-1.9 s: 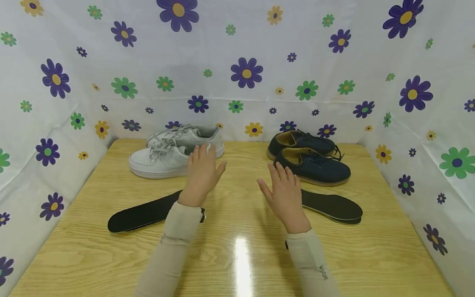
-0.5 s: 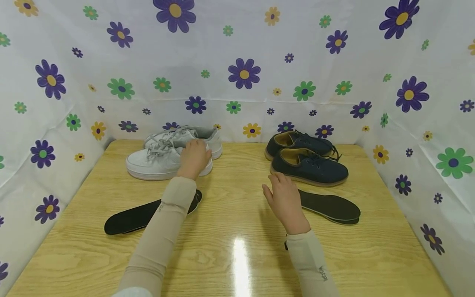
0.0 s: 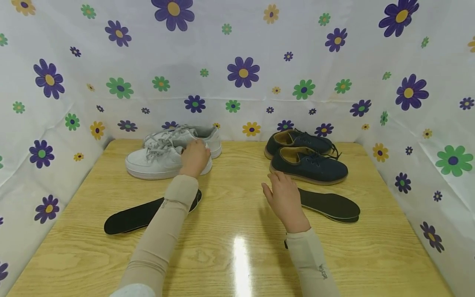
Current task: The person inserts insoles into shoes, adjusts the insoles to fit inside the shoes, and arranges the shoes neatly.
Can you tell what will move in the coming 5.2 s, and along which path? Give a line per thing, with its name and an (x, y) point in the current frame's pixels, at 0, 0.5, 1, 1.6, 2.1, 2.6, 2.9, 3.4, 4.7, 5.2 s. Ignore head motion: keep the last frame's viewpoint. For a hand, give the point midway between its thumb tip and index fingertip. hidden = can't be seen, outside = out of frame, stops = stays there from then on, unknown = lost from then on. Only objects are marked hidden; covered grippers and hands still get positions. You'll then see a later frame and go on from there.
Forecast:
white sneaker: (168, 162) (167, 162) (168, 162) (170, 162) (175, 163) (181, 164) (186, 166) (195, 169) (215, 177) (218, 180)
left hand: (200, 148) (201, 150) (202, 150) (204, 153) (208, 156) (215, 161) (220, 165) (226, 172) (240, 191) (240, 198)

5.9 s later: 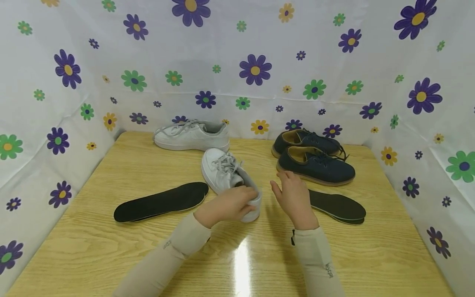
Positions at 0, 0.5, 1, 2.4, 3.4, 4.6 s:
white sneaker: (230, 180) (231, 185) (231, 188) (225, 191) stops
left hand: (245, 203) (239, 211) (232, 214) (217, 216) (167, 193) (165, 191)

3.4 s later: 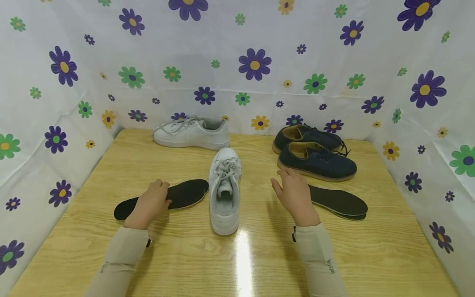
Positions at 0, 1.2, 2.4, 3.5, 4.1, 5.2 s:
black insole with white underside: (163, 199) (163, 199) (204, 135) (218, 143) (234, 150) (254, 150)
left hand: (168, 191) (165, 189) (192, 137) (207, 143) (219, 148) (186, 136)
right hand: (265, 174) (266, 174) (268, 174) (258, 164) (261, 166) (276, 165)

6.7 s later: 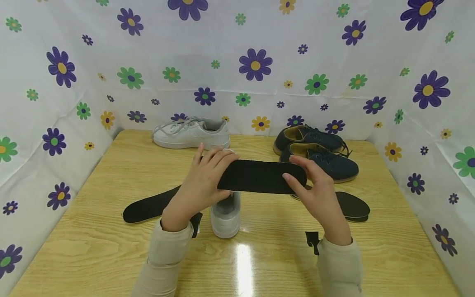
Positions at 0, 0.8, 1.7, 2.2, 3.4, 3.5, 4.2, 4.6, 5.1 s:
white sneaker: (226, 202) (226, 202) (226, 202) (227, 194) (222, 195) stops
black insole with white underside: (254, 176) (264, 189) (273, 180) (263, 200) (245, 219) (243, 219) (230, 209) (228, 207) (225, 206)
left hand: (228, 172) (246, 185) (223, 163) (221, 190) (219, 181) stops
right hand: (277, 167) (249, 186) (260, 180) (253, 186) (232, 206) (230, 204) (223, 200) (221, 199) (219, 198)

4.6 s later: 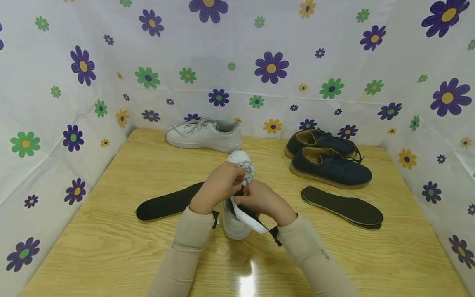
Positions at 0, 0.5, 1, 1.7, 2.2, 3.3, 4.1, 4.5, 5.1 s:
black insole with white underside: (243, 208) (240, 207) (238, 209) (232, 209) (235, 203) (234, 199) (233, 199) (237, 202) (238, 201)
right hand: (236, 200) (234, 199) (228, 197) (222, 220) (226, 221) (227, 205) (225, 203) (230, 216) (231, 217)

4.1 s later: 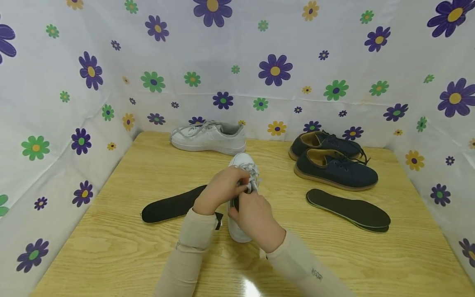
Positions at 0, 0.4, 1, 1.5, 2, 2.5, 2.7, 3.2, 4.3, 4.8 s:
right hand: (230, 205) (235, 218) (235, 219) (235, 215) (235, 212) (234, 210) (233, 209) (233, 211) stops

